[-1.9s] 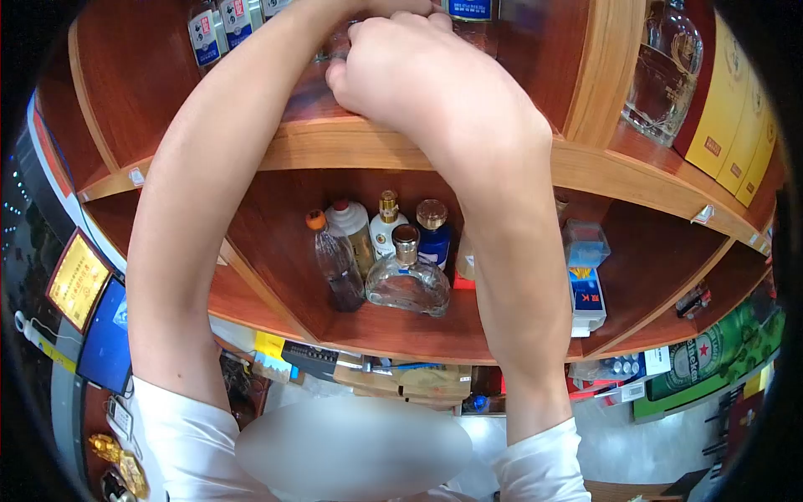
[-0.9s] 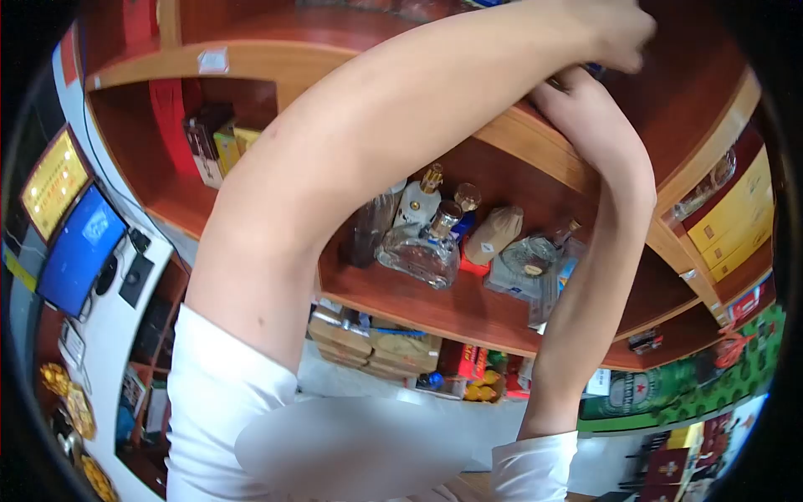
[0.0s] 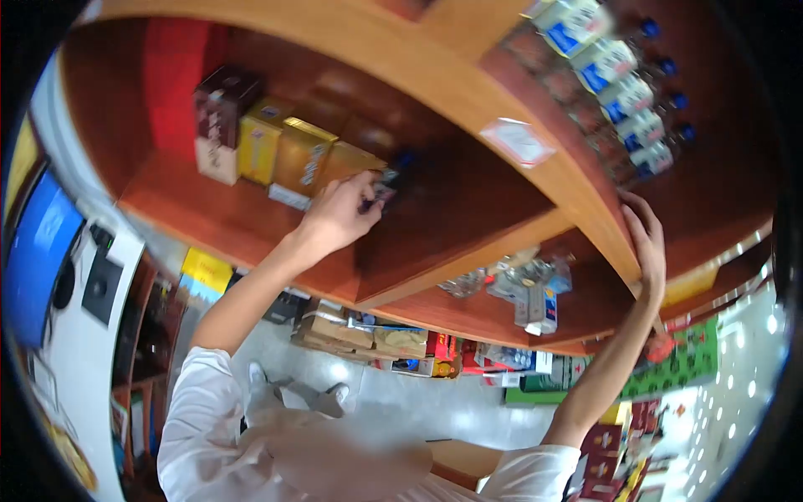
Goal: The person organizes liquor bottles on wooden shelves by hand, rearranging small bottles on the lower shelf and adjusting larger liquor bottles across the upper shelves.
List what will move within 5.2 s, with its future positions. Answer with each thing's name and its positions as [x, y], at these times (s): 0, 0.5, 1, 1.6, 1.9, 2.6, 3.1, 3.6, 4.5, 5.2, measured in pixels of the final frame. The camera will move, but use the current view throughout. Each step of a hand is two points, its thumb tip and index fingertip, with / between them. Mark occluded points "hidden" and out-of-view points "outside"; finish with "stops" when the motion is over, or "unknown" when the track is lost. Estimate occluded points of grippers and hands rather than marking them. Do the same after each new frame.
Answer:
small blue-capped liquor bottle: [386, 183] [403, 187] [400, 200] [396, 217] [400, 247] [690, 333] [697, 211] [670, 181] [668, 183] [635, 190]
left hand: [378, 205]/[372, 193] [402, 182]/[405, 156] [407, 196]/[394, 166] [408, 208]/[389, 195] [404, 221]/[385, 222] unknown
right hand: [627, 207]/[621, 197] [627, 210]/[624, 202] [626, 209]/[623, 200] [628, 211]/[625, 202] [630, 213]/[628, 202] [638, 219]/[652, 197] [669, 227]/[697, 212] [663, 219]/[689, 209] [647, 219]/[663, 195] [642, 210]/[650, 200]

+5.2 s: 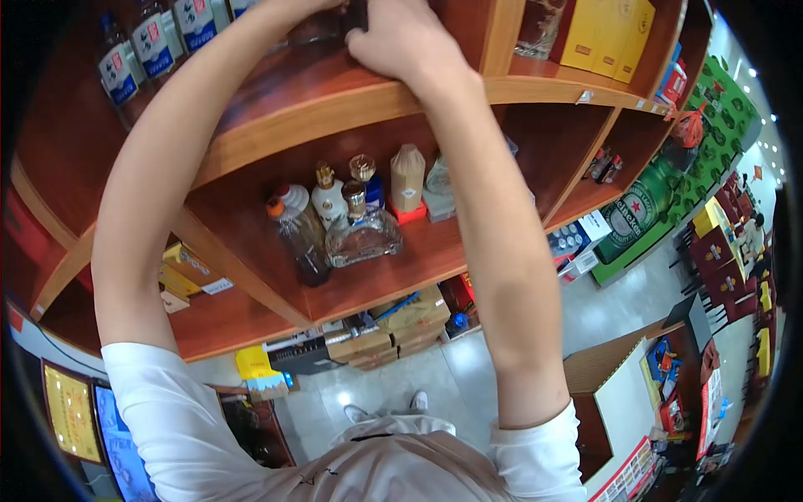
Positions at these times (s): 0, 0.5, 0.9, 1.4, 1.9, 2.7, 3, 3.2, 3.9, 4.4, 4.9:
small blue-capped liquor bottle: [360, 15] outside outside outside outside stops
tall gold-capped bottle with red and yellow label: [35, 196] [35, 196] [35, 196] [35, 196] [35, 196] [35, 196] [35, 196] [35, 196] [55, 166] [45, 183] [41, 191]
left hand: outside outside [283, 336]/[279, 328] [308, 440]/[313, 441] [266, 447]/[262, 440] [214, 495]/[210, 490] [146, 446]/[143, 439] [74, 396]/[72, 387] unknown
right hand: [367, 23]/[377, 2] [352, 31]/outside [352, 29]/outside [321, 48]/[320, 14] [143, 108]/[153, 86] unknown

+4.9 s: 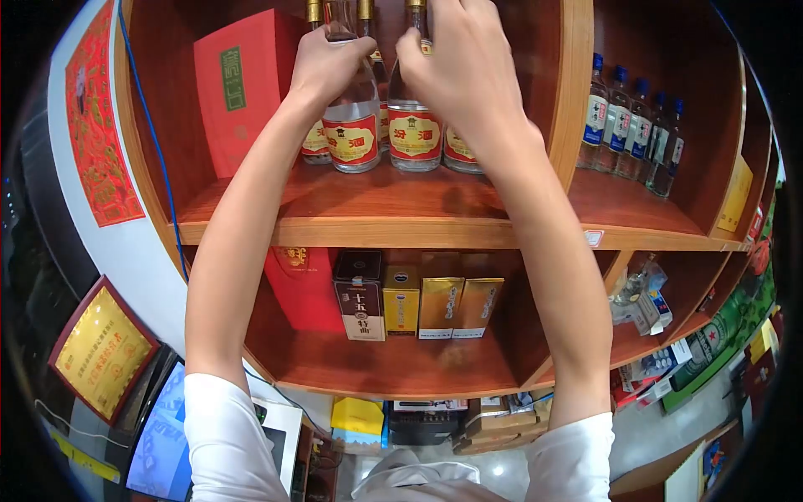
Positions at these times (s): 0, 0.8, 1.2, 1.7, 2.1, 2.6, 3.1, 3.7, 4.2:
tall gold-capped bottle with red and yellow label: [350, 107] [342, 110] [342, 106] [336, 111] [107, 207] hidden hidden [656, 155] [552, 126]
tall gold-capped bottle with red and yellow label: [415, 107] [411, 108] [404, 109] [396, 107] [403, 100] [327, 98] [709, 148] [661, 162] [611, 141]
left hand: [370, 42]/[360, 45] [352, 41]/[348, 44] [359, 41]/[355, 44] [339, 46]/[334, 47] [87, 140]/[73, 153] unknown
right hand: [409, 37]/outside [407, 25]/[419, 13] [377, 39]/[391, 33] [370, 37]/[388, 47] [383, 39]/[387, 40] [245, 78]/[270, 64] unknown

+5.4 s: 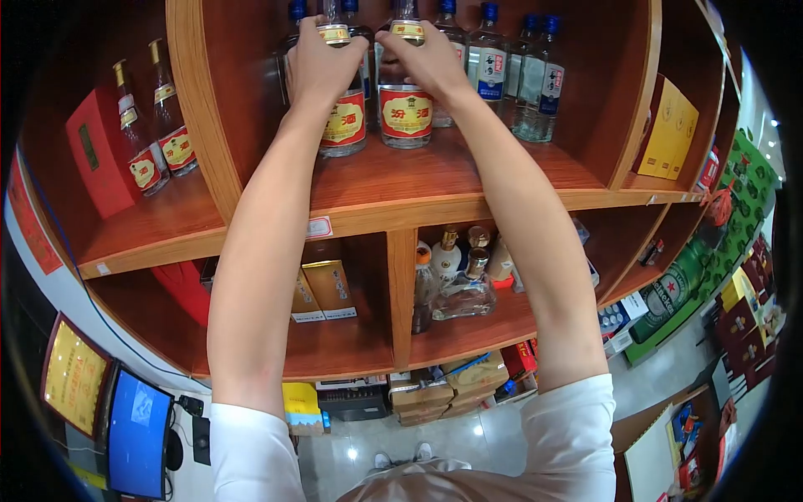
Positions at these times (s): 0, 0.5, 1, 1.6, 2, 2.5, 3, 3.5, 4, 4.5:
small blue-capped liquor bottle: [407, 71] [407, 71] [407, 71] [407, 71] [407, 71] [407, 71] [407, 71] [404, 65] [409, 69] [321, 85]
tall gold-capped bottle with red and yellow label: [339, 94] [338, 92] [336, 94] [338, 95] [340, 94] [443, 95] [498, 95] stops
tall gold-capped bottle with red and yellow label: [405, 85] [405, 86] [407, 89] [411, 90] [439, 88] [530, 99] [549, 103] [548, 98] [557, 97] [557, 97]
left hand: [365, 41]/[322, 21] [359, 38]/[324, 24] [355, 40]/[319, 23] [354, 40]/[316, 21] [361, 37]/[322, 19] [480, 39]/[428, 13] [531, 28]/[485, 22] outside outside outside
right hand: [379, 37]/[396, 41] [380, 38]/[397, 39] [383, 40]/[395, 46] [387, 37]/[392, 49] [410, 31]/[416, 38] [513, 40]/[519, 45] [542, 32]/[561, 31] [541, 33]/[567, 18] [503, 44]/[521, 14] [475, 55]/[486, 27]

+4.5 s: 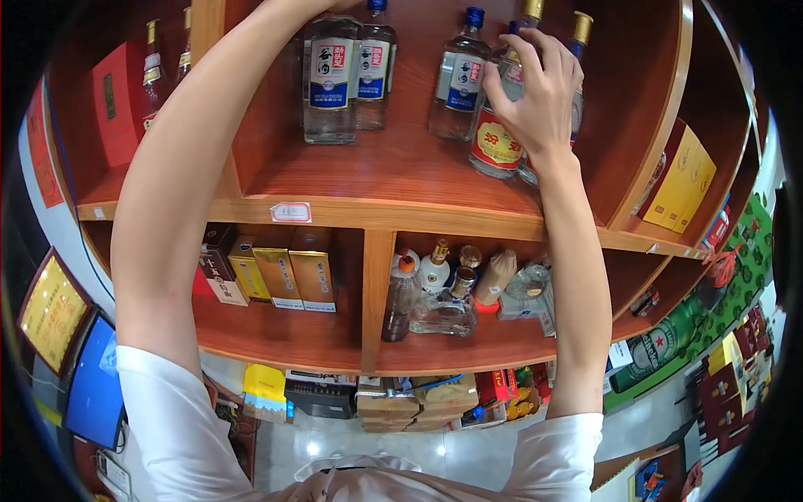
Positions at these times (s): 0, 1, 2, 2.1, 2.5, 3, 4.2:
small blue-capped liquor bottle: [460, 80] [460, 80] [408, 77] [396, 75] [369, 73] [369, 72] [374, 61]
left hand: outside outside [432, 5]/outside [419, 5]/outside [391, 4]/outside [338, 112]/[400, 68] [500, 63]/[484, 49]
right hand: [487, 68]/[503, 42] [491, 73]/[504, 63] [500, 75]/[510, 67] [499, 76]/[509, 66] [498, 76]/[508, 66] [500, 74]/[509, 67] [510, 102]/[528, 61]

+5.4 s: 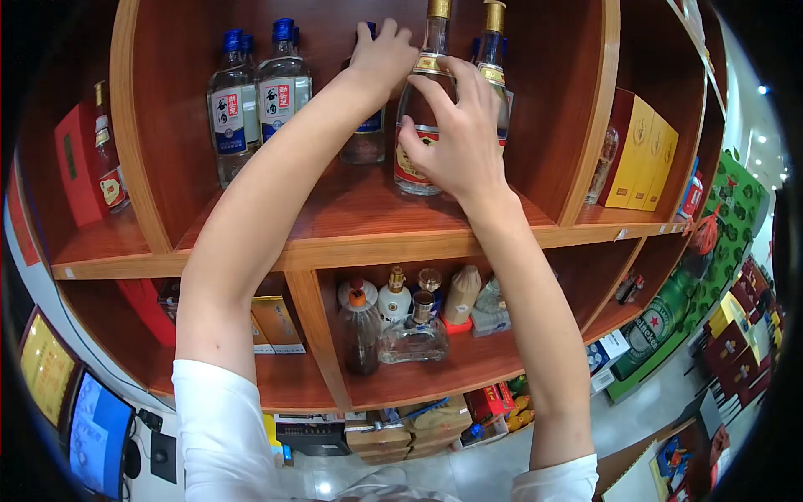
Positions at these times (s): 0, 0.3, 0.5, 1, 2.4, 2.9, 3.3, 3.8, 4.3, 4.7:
small blue-capped liquor bottle: [364, 107] [365, 103] [361, 102] [336, 108] [347, 100] stops
tall gold-capped bottle with red and yellow label: [425, 123] [425, 123] [425, 123] [425, 123] [439, 129] [427, 122] [430, 123] [421, 126] [409, 122] [399, 119]
left hand: [392, 74]/[400, 50] [385, 122]/[405, 89] [380, 128]/[402, 93] [357, 124]/[379, 94] [453, 10]/[441, 41] [452, 45]/[437, 44] [451, 70]/[427, 28] [419, 149]/[444, 93] [409, 152]/[428, 87] [399, 149]/[418, 86]
right hand: [411, 120]/[417, 83] [409, 121]/[414, 84] [409, 121]/[415, 84] [413, 118]/[422, 80] [465, 102]/[510, 85] stops

